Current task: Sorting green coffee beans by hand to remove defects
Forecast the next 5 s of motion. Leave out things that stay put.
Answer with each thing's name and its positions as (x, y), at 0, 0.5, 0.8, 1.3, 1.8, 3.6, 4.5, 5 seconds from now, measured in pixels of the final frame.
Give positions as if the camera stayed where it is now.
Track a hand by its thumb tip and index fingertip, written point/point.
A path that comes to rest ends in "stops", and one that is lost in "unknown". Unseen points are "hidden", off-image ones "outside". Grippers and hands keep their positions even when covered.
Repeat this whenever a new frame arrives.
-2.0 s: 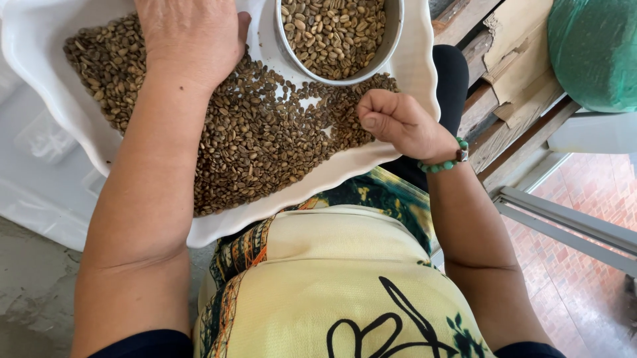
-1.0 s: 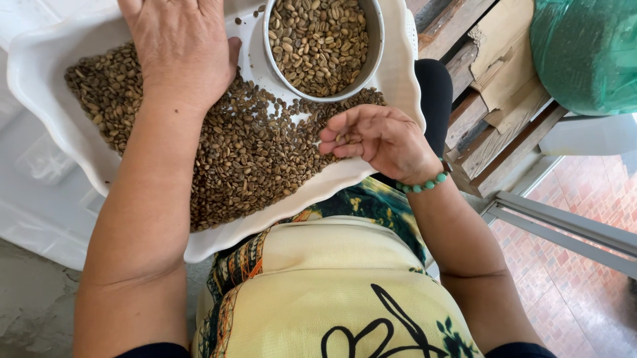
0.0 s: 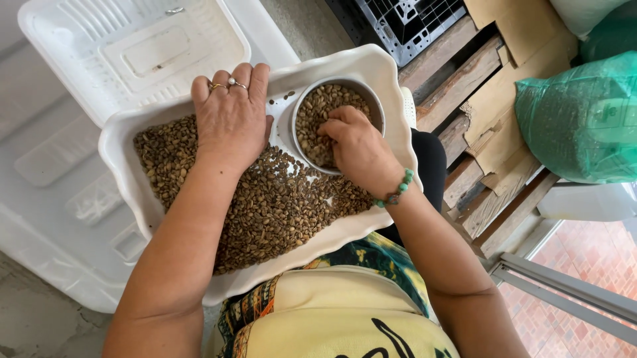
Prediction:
white scalloped tray of coffee beans: (264, 171) (259, 170) (257, 170) (261, 167) (262, 166) (252, 163) hidden hidden
left hand: (266, 114)/(259, 68) (268, 113)/(259, 70) (262, 111)/(257, 72) (251, 93)/(255, 62) (253, 96)/(255, 59) (234, 95)/(254, 63) unknown
right hand: (340, 141)/(320, 132) (349, 136)/(340, 130) (333, 166)/(326, 159) (323, 191)/(318, 179) (309, 181)/(287, 160) (327, 193)/(323, 194) (364, 192)/(360, 164) (327, 178)/(321, 171)

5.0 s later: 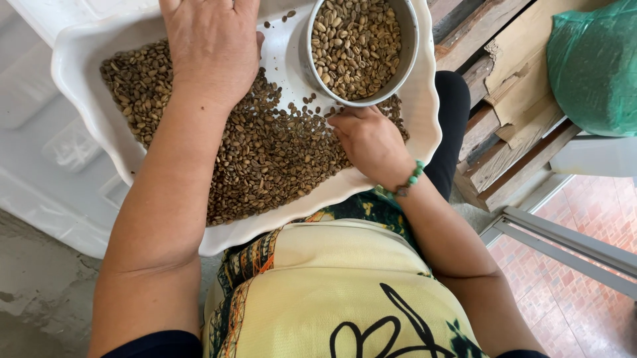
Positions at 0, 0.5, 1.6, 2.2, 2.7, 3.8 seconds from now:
right hand: (338, 128)/(331, 120) (326, 119)/(331, 116) (403, 134)/(408, 128) (415, 124)/(401, 110) (442, 121)/(399, 103) (375, 146)/(374, 108)

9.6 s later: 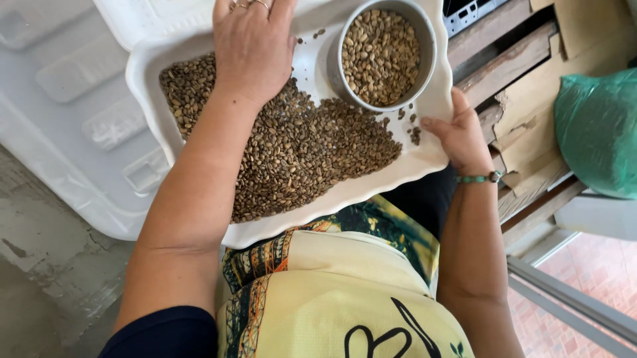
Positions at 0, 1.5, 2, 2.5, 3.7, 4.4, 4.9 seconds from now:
white scalloped tray of coffee beans: (294, 114) (294, 114) (264, 132) (277, 127) (269, 120) (252, 110) (252, 110)
round metal tin of coffee beans: (386, 55) (387, 54) (341, 62) (356, 59) (358, 57) (350, 47) (350, 47)
left hand: (290, 27)/outside (141, 142)/(194, 124) (118, 109)/(189, 86) (98, 114)/(132, 96) (281, 122)/(280, 86) (300, 131)/(307, 106) (299, 114)/(314, 113)
right hand: (423, 125)/(435, 86) (431, 136)/(439, 87) (408, 131)/(406, 85) (414, 131)/(417, 89) (411, 136)/(413, 90) (372, 132)/(361, 120) (344, 143)/(333, 136)

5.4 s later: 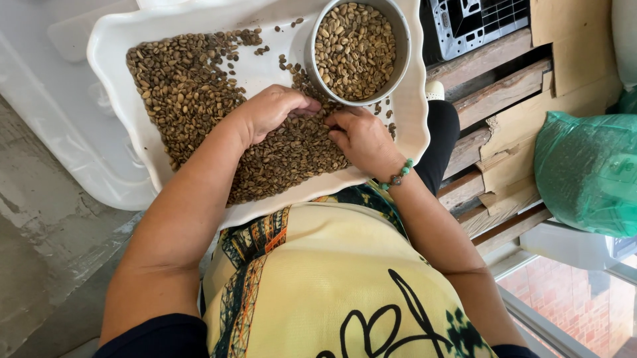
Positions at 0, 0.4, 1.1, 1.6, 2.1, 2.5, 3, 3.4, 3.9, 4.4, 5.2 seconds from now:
left hand: (303, 103)/(321, 106) (309, 102)/(320, 106) (307, 124)/(320, 112) (309, 107)/(319, 110) (314, 80)/(320, 110) (316, 83)/(321, 112) (316, 115)/(314, 128) (314, 109)/(312, 130) (317, 119)/(316, 121) (316, 114)/(314, 123) (323, 127)/(327, 106)
right hand: (332, 136)/(328, 125) (334, 141)/(332, 133) (329, 138)/(324, 126) (337, 135)/(336, 134) (320, 142)/(315, 133) (328, 139)/(324, 134) (350, 154)/(346, 150) (348, 157)/(347, 144) (349, 158)/(347, 141) (324, 163)/(323, 153) (359, 149)/(360, 114)

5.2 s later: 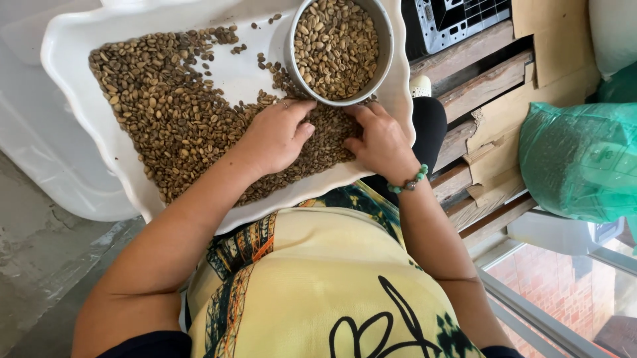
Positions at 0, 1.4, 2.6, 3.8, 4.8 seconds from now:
left hand: (310, 125)/(314, 103) (288, 80)/(315, 107) (282, 77)/(318, 108) (279, 74)/(316, 106) (286, 80)/(317, 107)
right hand: (348, 146)/(348, 110) (316, 132)/(309, 128) (305, 137)/(308, 135) (325, 136)/(322, 135) (323, 140)/(317, 133)

